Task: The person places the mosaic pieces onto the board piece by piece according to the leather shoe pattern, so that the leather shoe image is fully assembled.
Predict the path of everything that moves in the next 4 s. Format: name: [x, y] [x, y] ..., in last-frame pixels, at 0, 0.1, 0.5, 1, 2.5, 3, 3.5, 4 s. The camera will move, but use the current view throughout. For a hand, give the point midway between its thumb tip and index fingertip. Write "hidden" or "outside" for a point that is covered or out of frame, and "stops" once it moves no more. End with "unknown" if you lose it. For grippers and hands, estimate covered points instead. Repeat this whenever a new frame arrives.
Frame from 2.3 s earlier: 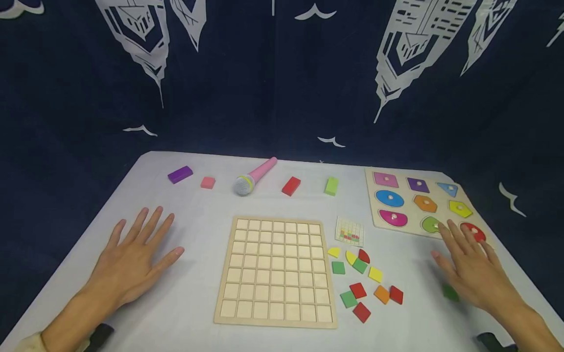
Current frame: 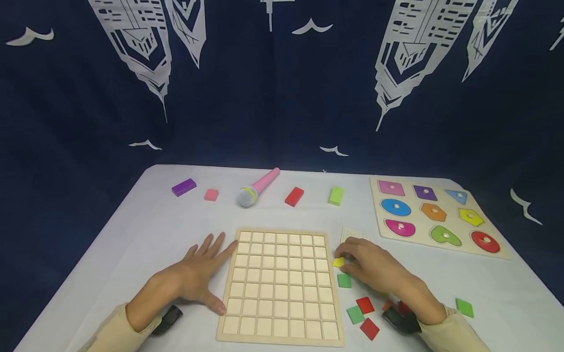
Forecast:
yellow quarter-circle tile: [339, 262] [339, 263] [339, 263] [310, 264] [253, 276] stops
right hand: [344, 265] [345, 265] [344, 267] [319, 267] [262, 279] [264, 282] [320, 280] [356, 270]

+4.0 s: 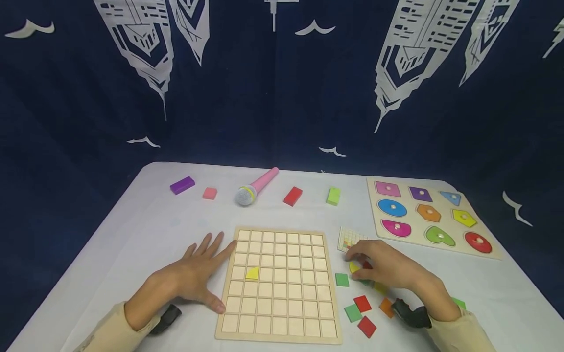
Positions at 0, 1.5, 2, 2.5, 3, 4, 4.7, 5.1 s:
yellow quarter-circle tile: [354, 267] [354, 262] [350, 258] [331, 262] [294, 261] [281, 275] stops
right hand: [354, 269] [356, 264] [352, 260] [333, 260] [300, 257] [288, 268] [298, 263] [330, 265]

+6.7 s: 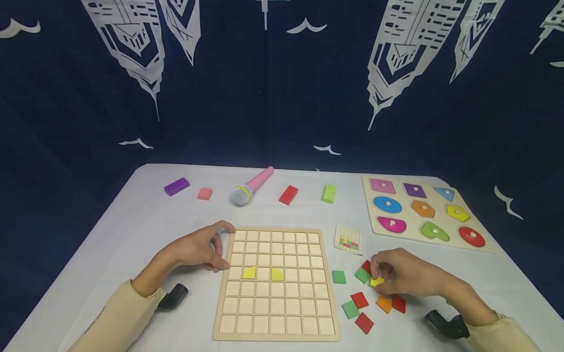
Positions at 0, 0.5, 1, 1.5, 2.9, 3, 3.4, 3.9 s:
yellow square tile: [377, 282] [336, 276] [283, 281] [263, 289] stops
right hand: [378, 286] [341, 280] [290, 284] [269, 294] [316, 277] [326, 278] [360, 292] [385, 310]

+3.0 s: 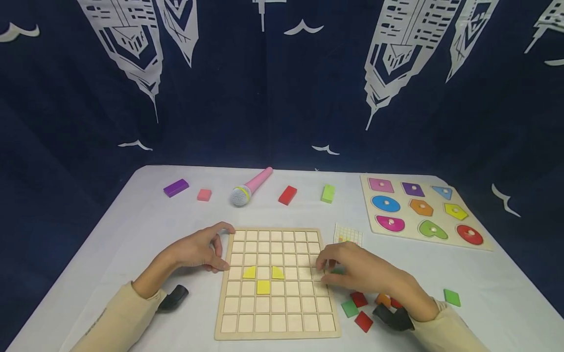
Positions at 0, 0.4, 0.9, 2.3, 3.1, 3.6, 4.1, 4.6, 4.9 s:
orange square tile: [383, 300] [383, 300] [383, 301] [304, 287] [255, 288] [249, 289] stops
right hand: [325, 277] [359, 291] [384, 308] [307, 291] [261, 292] [254, 294] [255, 294] [268, 299] [305, 287]

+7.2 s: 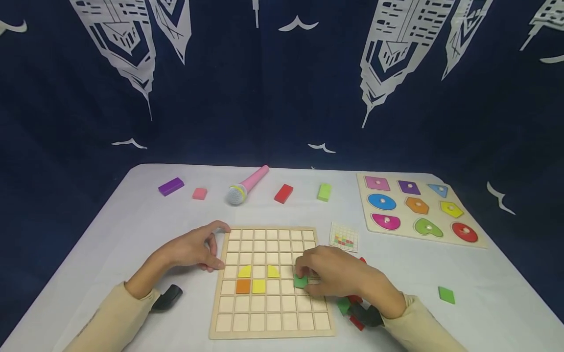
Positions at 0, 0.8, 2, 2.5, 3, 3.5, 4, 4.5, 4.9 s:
green square tile: [300, 282] [246, 301] [242, 304] stops
red square tile: [393, 300] [393, 300] [393, 300] [393, 300] [393, 300] [393, 300] [393, 300] [386, 297] [358, 289]
right hand: [311, 285] [257, 302] [251, 306] [250, 305] [299, 292] [363, 294] [391, 301] [385, 302] [357, 295]

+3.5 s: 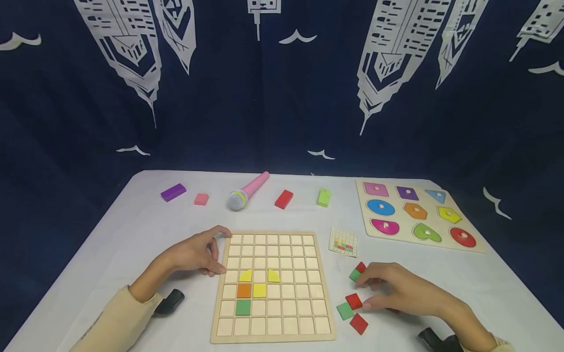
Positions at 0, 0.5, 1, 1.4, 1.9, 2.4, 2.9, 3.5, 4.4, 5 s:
red square tile: [392, 303] [392, 303] [385, 299] [358, 291] [302, 292] [266, 301] [260, 306] stops
right hand: [363, 297] [391, 304] [385, 305] [357, 298] [305, 297] [270, 307] [265, 313] [264, 312] [320, 294] [345, 299]

